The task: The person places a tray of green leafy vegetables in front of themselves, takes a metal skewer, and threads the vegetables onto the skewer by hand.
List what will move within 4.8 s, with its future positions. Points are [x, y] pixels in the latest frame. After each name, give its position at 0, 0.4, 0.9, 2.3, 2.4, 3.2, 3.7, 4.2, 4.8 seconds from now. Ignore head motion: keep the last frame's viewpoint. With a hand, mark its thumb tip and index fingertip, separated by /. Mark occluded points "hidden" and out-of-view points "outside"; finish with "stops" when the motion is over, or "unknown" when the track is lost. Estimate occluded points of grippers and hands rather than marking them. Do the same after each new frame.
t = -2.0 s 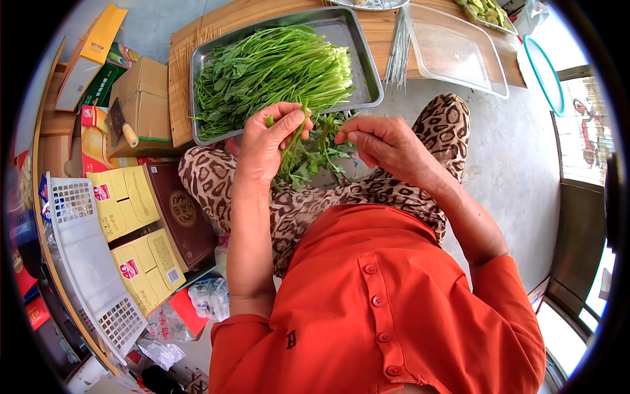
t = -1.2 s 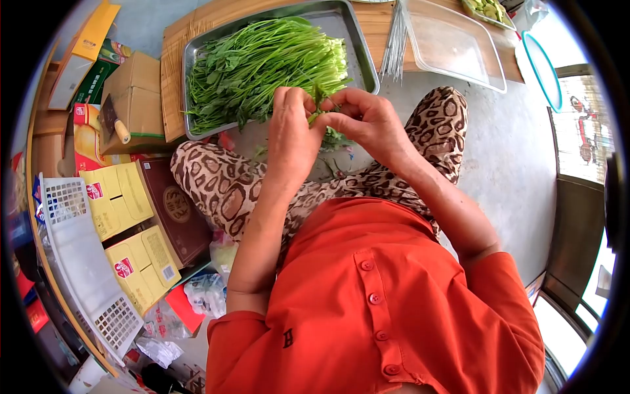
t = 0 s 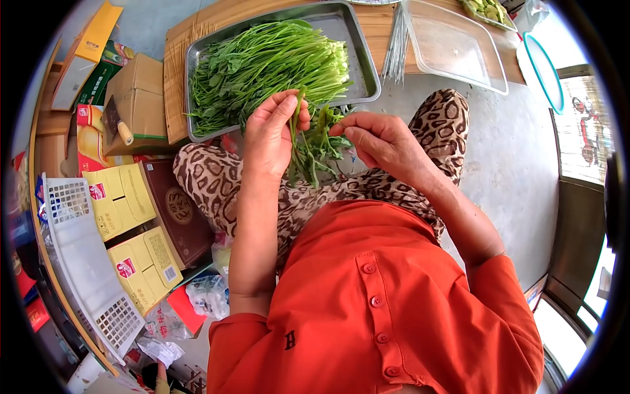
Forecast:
metal skewer threaded with leafy greens: [325, 125] [325, 124] [327, 127] [323, 115] [328, 120] [370, 136] [367, 134] [362, 140] [359, 137]
small bunch of leafy green stems: [296, 134] [297, 137] [295, 145] [308, 139] [311, 144] hidden hidden hidden hidden
right hand: [350, 131]/[336, 134] [349, 130]/[336, 133] [352, 131]/[340, 137] [357, 127]/[349, 140] [354, 129]/[347, 141] [390, 139]/[383, 149] [389, 138]/[381, 149] [383, 144]/[377, 154] [380, 142]/[374, 153]

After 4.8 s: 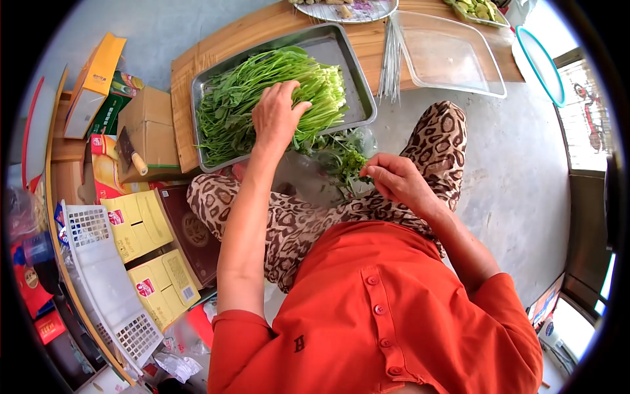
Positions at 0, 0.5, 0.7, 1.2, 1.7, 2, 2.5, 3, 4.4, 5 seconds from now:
metal skewer threaded with leafy greens: [351, 165] [357, 161] [358, 161] [352, 160] [335, 156] [328, 160] [327, 159] [329, 159] [328, 134] [335, 134]
small bunch of leafy green stems: hidden hidden [227, 99] [193, 132] [278, 167] [285, 171] [286, 172] [287, 171] [310, 150] [309, 183]
left hand: [305, 102]/[296, 87] [284, 91]/[276, 83] [236, 89]/[235, 85] [150, 111]/[159, 112] [269, 123]/[274, 115] [275, 128]/[284, 123] [275, 129]/[286, 123] [278, 130]/[287, 123] [316, 143]/[310, 143] [328, 153]/[333, 148]
right hand: [371, 168]/[367, 178] [375, 165]/[370, 175] [376, 164]/[370, 174] [372, 163]/[366, 173] [359, 159]/[351, 169] [350, 165]/[344, 176] [349, 166]/[342, 176] [350, 167]/[344, 176] [337, 155]/[341, 148] [346, 142]/[348, 147]

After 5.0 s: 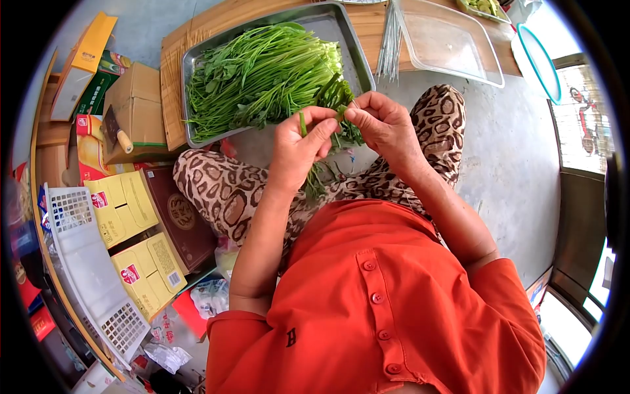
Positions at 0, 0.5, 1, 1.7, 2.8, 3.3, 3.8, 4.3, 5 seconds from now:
metal skewer threaded with leafy greens: [340, 101] [335, 131] [335, 130] [336, 130] [338, 103] [333, 131] stops
small bunch of leafy green stems: [309, 153] [292, 149] [291, 149] [290, 148] [325, 122] [292, 132] [290, 132] [287, 133] [301, 134]
left hand: [331, 120]/[335, 116] [293, 101]/[298, 97] [293, 102]/[297, 96] [295, 101]/[300, 98] [337, 122]/[335, 112] [290, 102]/[295, 95] [288, 103]/[294, 96] [287, 105]/[295, 98] [302, 114]/[308, 108]
right hand: [351, 110]/[352, 116] [360, 141]/[348, 146] unknown

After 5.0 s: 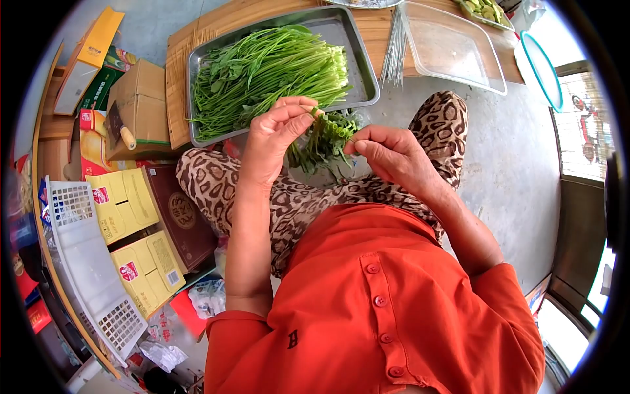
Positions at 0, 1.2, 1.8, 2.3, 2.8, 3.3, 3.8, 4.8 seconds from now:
metal skewer threaded with leafy greens: [337, 133] [341, 136] [345, 140] [347, 140] [380, 129] stops
left hand: [308, 117]/[314, 111] [326, 118]/[342, 119] [345, 142]/[349, 134] [347, 143]/[352, 135] [263, 66]/[266, 62] [294, 65]/[294, 60] [310, 78]/[307, 66] [312, 81]/[307, 72]
right hand: [359, 144]/[349, 154] [369, 136]/[361, 154] [371, 140]/[365, 159] [372, 142]/[364, 159] [400, 140]/[393, 154] stops

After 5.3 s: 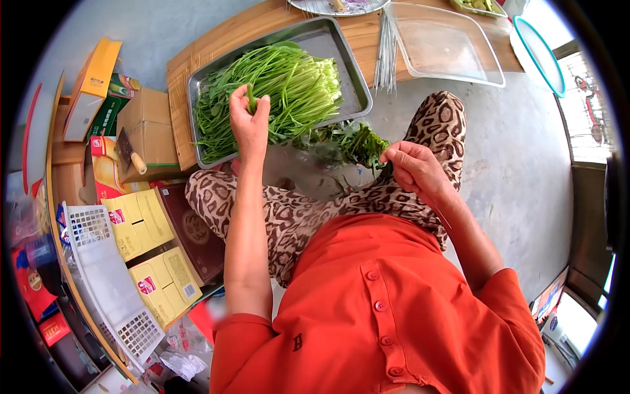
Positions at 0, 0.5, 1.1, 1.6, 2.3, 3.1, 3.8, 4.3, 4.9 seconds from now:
metal skewer threaded with leafy greens: [367, 145] [368, 148] [370, 146] [369, 144] [333, 144] [330, 135] [316, 152] [322, 149] [322, 151]
small bunch of leafy green stems: [252, 102] [284, 93] [309, 109] [320, 126] [268, 127] [260, 159] [277, 159] [276, 162] [271, 165]
left hand: [266, 96]/[256, 90] [297, 88]/[287, 82] [309, 105]/[308, 99] [313, 128]/[317, 117] [271, 115]/[266, 113] [243, 122]/[252, 114] [272, 118]/[281, 112] [266, 117]/[279, 116] [266, 120]/[278, 117]
right hand: [390, 150]/[385, 162] [392, 151]/[386, 163] [393, 151]/[387, 162] [393, 148]/[386, 159] [322, 113]/[317, 119] [355, 134]/[349, 141] [345, 159]/[337, 169] [347, 160]/[339, 170] [349, 164]/[342, 171]

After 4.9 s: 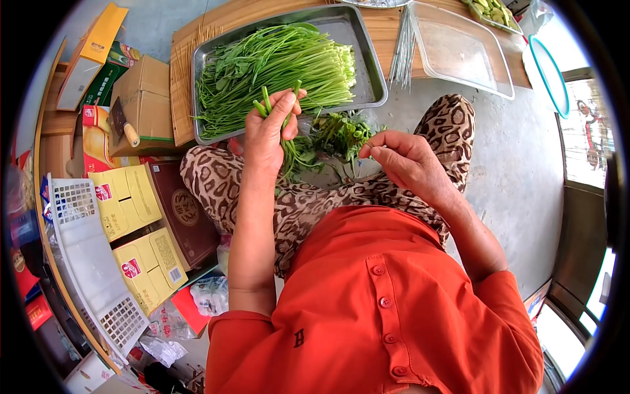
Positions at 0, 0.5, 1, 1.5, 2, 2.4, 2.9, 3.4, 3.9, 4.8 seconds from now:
metal skewer threaded with leafy greens: [348, 135] [343, 139] [340, 135] [349, 117] [362, 119] [339, 115] [349, 117] [343, 133] [340, 144] [344, 142]
small bunch of leafy green stems: [287, 144] [283, 147] [296, 152] [303, 149] [294, 158] [334, 166] [301, 142] [297, 156] [296, 147] [297, 148]
left hand: [289, 94]/[300, 94] [290, 99]/[300, 100] [311, 111]/[317, 110] [299, 102]/[307, 105] [319, 126]/[323, 131] [360, 148]/[364, 142] [322, 131]/[323, 127] [298, 115]/[299, 107] [287, 102]/[293, 99] [289, 104]/[296, 103]
right hand: [375, 151]/[366, 159] [375, 154]/[365, 161] [367, 144]/[356, 155] [368, 124]/[363, 130] [379, 131]/[372, 134] [360, 130]/[358, 132] [365, 131]/[365, 133] [368, 146]/[359, 150] [368, 160]/[358, 166] [369, 159]/[360, 166]

